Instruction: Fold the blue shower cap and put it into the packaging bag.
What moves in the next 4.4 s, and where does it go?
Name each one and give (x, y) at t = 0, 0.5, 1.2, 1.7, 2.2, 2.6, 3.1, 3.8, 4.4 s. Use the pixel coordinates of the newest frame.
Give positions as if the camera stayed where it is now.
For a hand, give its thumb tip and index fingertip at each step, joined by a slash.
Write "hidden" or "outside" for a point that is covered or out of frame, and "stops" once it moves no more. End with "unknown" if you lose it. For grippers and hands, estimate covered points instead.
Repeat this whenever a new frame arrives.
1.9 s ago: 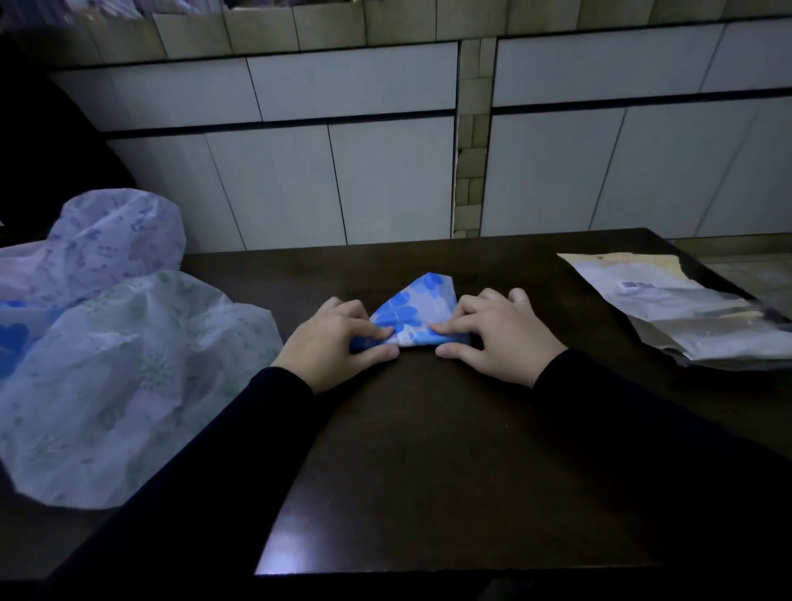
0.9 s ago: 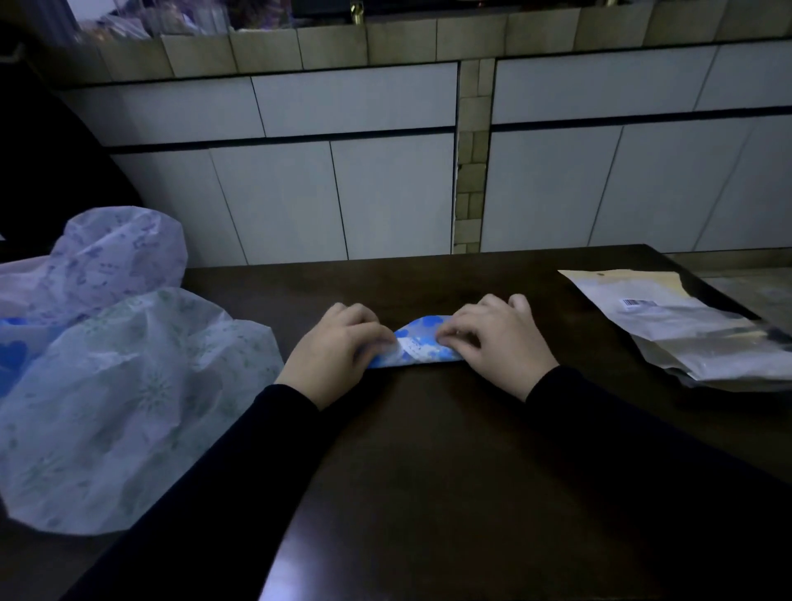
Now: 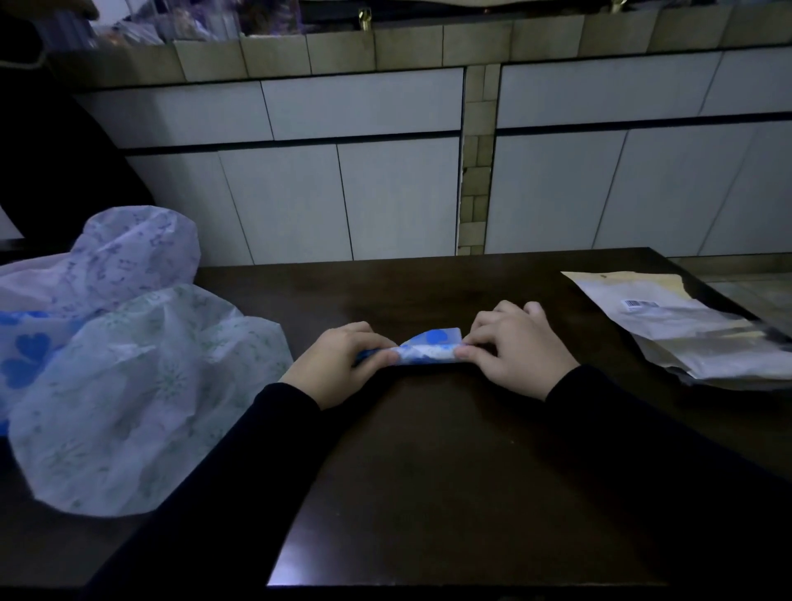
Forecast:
blue floral shower cap: (421, 349) (419, 349) (418, 353) (448, 328) (510, 315) (463, 286) (419, 294) (415, 289) (410, 325)
white packaging bag with yellow header: (647, 310) (647, 310) (647, 310) (647, 310) (646, 307) (560, 271) (490, 312) (484, 319) (493, 320)
left hand: (394, 352)/(399, 346) (393, 341)/(398, 336) (415, 361)/(411, 342) (439, 342)/(433, 325) (502, 329)/(488, 313) (454, 304)/(444, 295) (411, 307)/(400, 302) (409, 301)/(397, 297) (400, 342)/(386, 332)
right hand: (452, 340)/(453, 338) (448, 327)/(436, 323) (437, 355)/(430, 334) (495, 314)/(498, 271) (648, 324)/(649, 312) (564, 292)/(566, 282) (516, 325)/(499, 292) (450, 358)/(452, 346) (459, 355)/(456, 321)

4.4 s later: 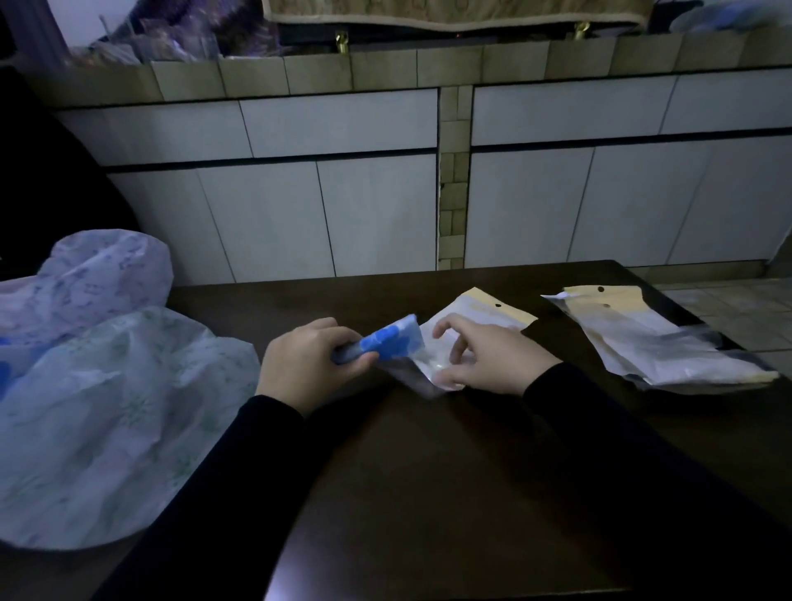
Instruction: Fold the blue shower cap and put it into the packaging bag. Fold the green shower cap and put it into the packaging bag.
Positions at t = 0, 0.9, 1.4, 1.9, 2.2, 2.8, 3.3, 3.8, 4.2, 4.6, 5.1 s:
blue floral shower cap: (381, 342) (374, 366) (374, 361) (369, 357) (377, 353) (385, 352) hidden hidden hidden (301, 332) hidden
white packaging bag with yellow header: (464, 335) (481, 345) (478, 331) (482, 343) (484, 341) (483, 343) (469, 344) (381, 316) (320, 306) (303, 301) (311, 295)
green floral shower cap: (116, 420) (116, 420) (116, 420) (116, 420) (116, 420) (116, 420) (116, 420) (133, 416) (123, 412) (113, 415) (195, 334)
left hand: (371, 359)/(357, 350) (362, 378)/(367, 351) (364, 367)/(368, 347) (343, 350)/(315, 354) (367, 350)/(342, 333) (363, 328)/(377, 346) (299, 362)/(284, 318) (263, 390)/(261, 374) (251, 380)/(249, 358) (237, 373)/(244, 351) (223, 358)/(197, 335)
right hand: (429, 370)/(427, 337) (415, 372)/(414, 347) (415, 340)/(414, 335) (410, 352)/(412, 336) (406, 354)/(409, 331) (420, 352)/(414, 325) (406, 355)/(407, 335) (369, 337)/(348, 327) (343, 329)/(310, 322) (289, 337)/(262, 314) (238, 312)/(243, 311)

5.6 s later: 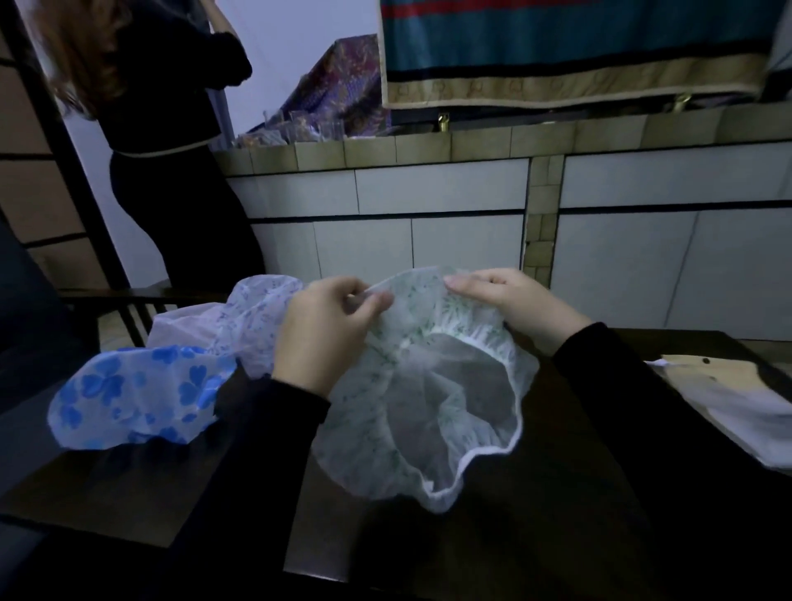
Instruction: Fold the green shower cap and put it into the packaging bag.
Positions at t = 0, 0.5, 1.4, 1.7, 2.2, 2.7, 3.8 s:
green floral shower cap: (423, 388) (479, 411) (509, 418) (501, 417) (497, 427) (512, 421) (503, 425)
left hand: (384, 291)/(367, 317) (453, 347)/(442, 318) (452, 361)/(447, 335) (442, 348)/(445, 341) (477, 375)/(461, 345) (502, 400)/(464, 362) (482, 483)/(461, 383)
right hand: (445, 270)/(446, 307) (513, 330)/(528, 336) (552, 346)/(558, 356) (559, 337)/(556, 341) (544, 349)/(537, 362) (547, 411)/(560, 397) (544, 446)/(555, 395)

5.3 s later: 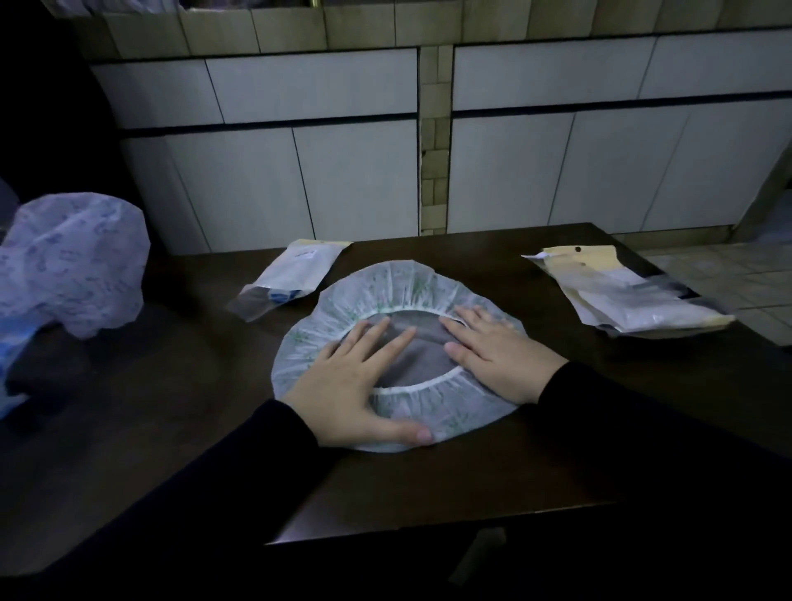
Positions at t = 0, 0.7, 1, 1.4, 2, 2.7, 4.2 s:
green floral shower cap: (398, 353) (392, 355) (399, 358) (394, 354) (387, 317) (393, 326) (397, 342)
left hand: (425, 434)/(418, 325) (394, 391)/(344, 325) (366, 360)/(337, 344) (333, 436)/(349, 369) (318, 305)/(294, 343) (358, 296)/(343, 283) (379, 371)/(377, 315)
right hand: (443, 343)/(439, 312) (417, 397)/(413, 318) (443, 374)/(439, 362) (469, 416)/(443, 375) (464, 307)/(474, 323) (431, 287)/(435, 279) (395, 336)/(404, 301)

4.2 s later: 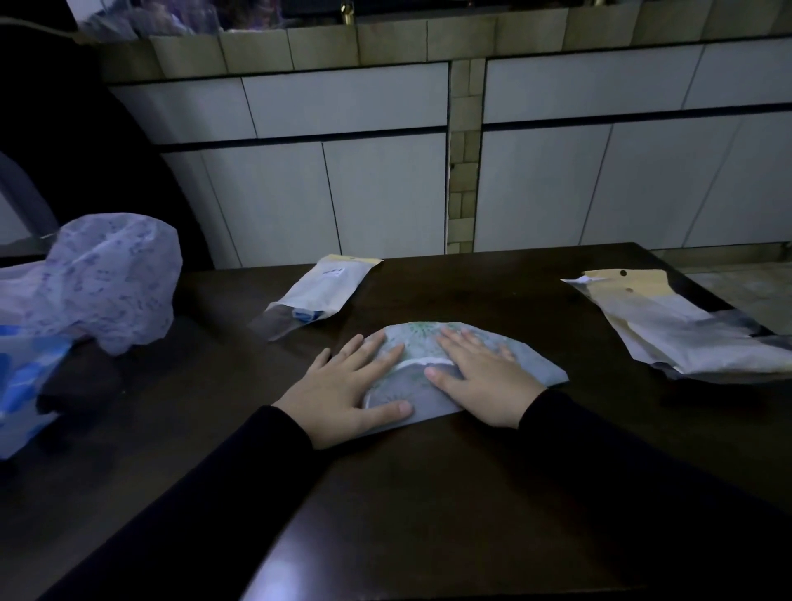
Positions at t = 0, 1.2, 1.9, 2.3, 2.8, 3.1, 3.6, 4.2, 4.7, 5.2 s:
green floral shower cap: (427, 372) (418, 362) (418, 367) (414, 343) (412, 334) (411, 329) (408, 332) (407, 319) stops
left hand: (409, 407)/(406, 342) (438, 408)/(416, 344) (403, 433)/(397, 406) (440, 425)/(432, 390) (423, 392)/(422, 391) (416, 374)/(416, 375) (422, 384)/(424, 375) (411, 382)/(407, 369) (399, 345)/(397, 340) (398, 360)/(402, 348)
right hand: (426, 365)/(435, 326) (436, 348)/(434, 311) (462, 456)/(436, 424) (466, 391)/(453, 393) (464, 386)/(470, 391) (452, 355)/(464, 367) (451, 366)/(449, 358) (442, 350)/(442, 348) (442, 340)/(444, 330) (437, 358)/(440, 346)

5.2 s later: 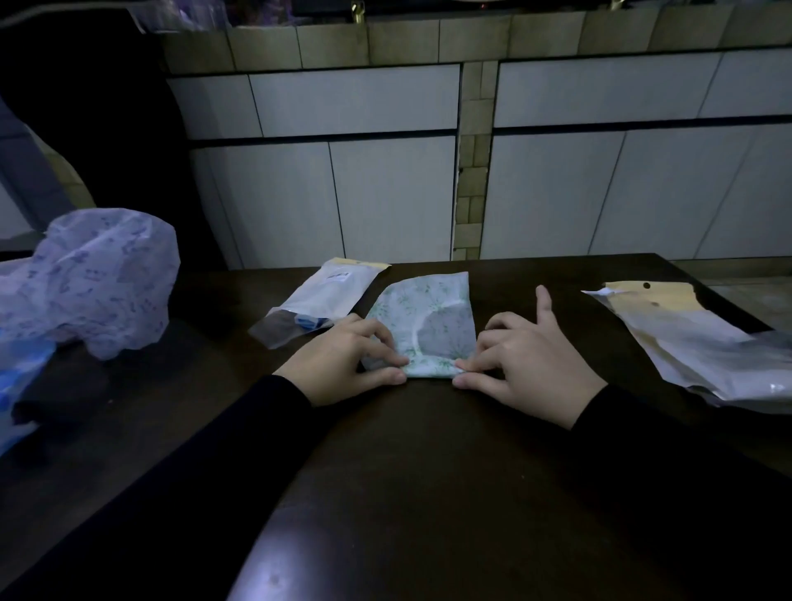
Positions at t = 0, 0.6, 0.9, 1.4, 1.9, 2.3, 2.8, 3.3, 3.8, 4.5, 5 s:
green floral shower cap: (422, 326) (425, 338) (427, 334) (426, 332) (424, 339) (422, 335) (420, 335) (424, 344) (423, 339) (421, 356) (413, 361)
left hand: (408, 375)/(412, 361) (406, 358)/(402, 354) (413, 364)/(410, 357) (404, 377)/(405, 363) (400, 356)/(398, 356) (407, 379)/(398, 365) (398, 372)/(394, 368) (383, 352)/(388, 349) (379, 355)/(403, 344) (393, 381)/(387, 380) (385, 361)/(388, 360)
right hand: (450, 374)/(452, 360) (464, 349)/(467, 352) (463, 362)/(454, 352) (457, 374)/(448, 353) (455, 356)/(454, 344) (447, 378)/(446, 356) (451, 363)/(447, 357) (451, 337)/(461, 354) (460, 347)/(422, 327) (448, 355)/(440, 354) (440, 347)/(440, 351)

